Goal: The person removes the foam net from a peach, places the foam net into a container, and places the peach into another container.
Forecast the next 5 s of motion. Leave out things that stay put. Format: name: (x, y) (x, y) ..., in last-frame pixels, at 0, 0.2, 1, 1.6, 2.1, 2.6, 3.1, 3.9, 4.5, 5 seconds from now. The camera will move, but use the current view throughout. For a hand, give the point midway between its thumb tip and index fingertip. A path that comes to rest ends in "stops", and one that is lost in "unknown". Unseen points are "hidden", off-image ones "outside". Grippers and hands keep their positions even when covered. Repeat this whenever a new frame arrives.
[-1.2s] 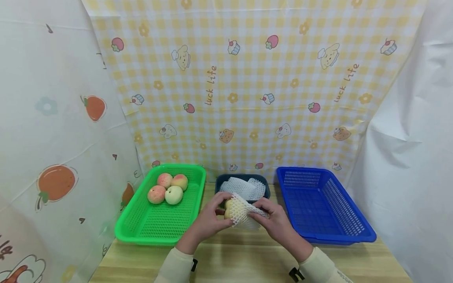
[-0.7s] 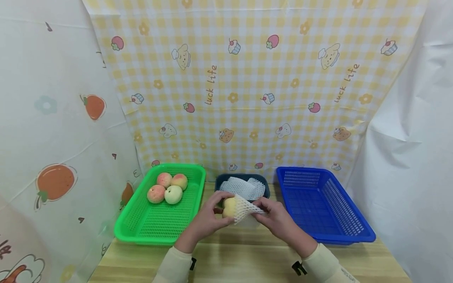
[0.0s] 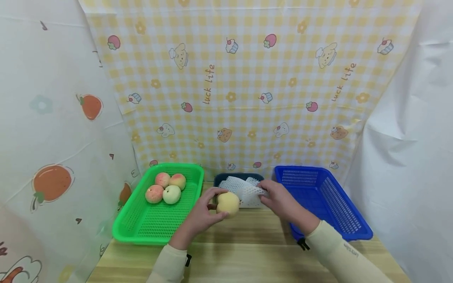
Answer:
white foam net: (249, 195) (252, 183) (245, 172) (245, 169) (242, 183) (243, 184) (242, 187) (244, 186) (248, 184) (251, 184)
right hand: (255, 196) (258, 185) (250, 170) (249, 168) (242, 184) (243, 187) (241, 191) (243, 188) (247, 185) (243, 195)

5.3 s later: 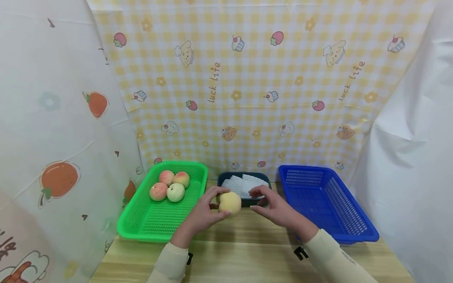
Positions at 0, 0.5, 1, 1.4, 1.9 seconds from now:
yellow peach: (230, 204) (229, 206) (211, 198) (194, 201) (171, 201)
left hand: (228, 203) (228, 205) (210, 197) (194, 198) (172, 199)
right hand: (248, 201) (249, 206) (249, 210) (249, 213) (249, 216)

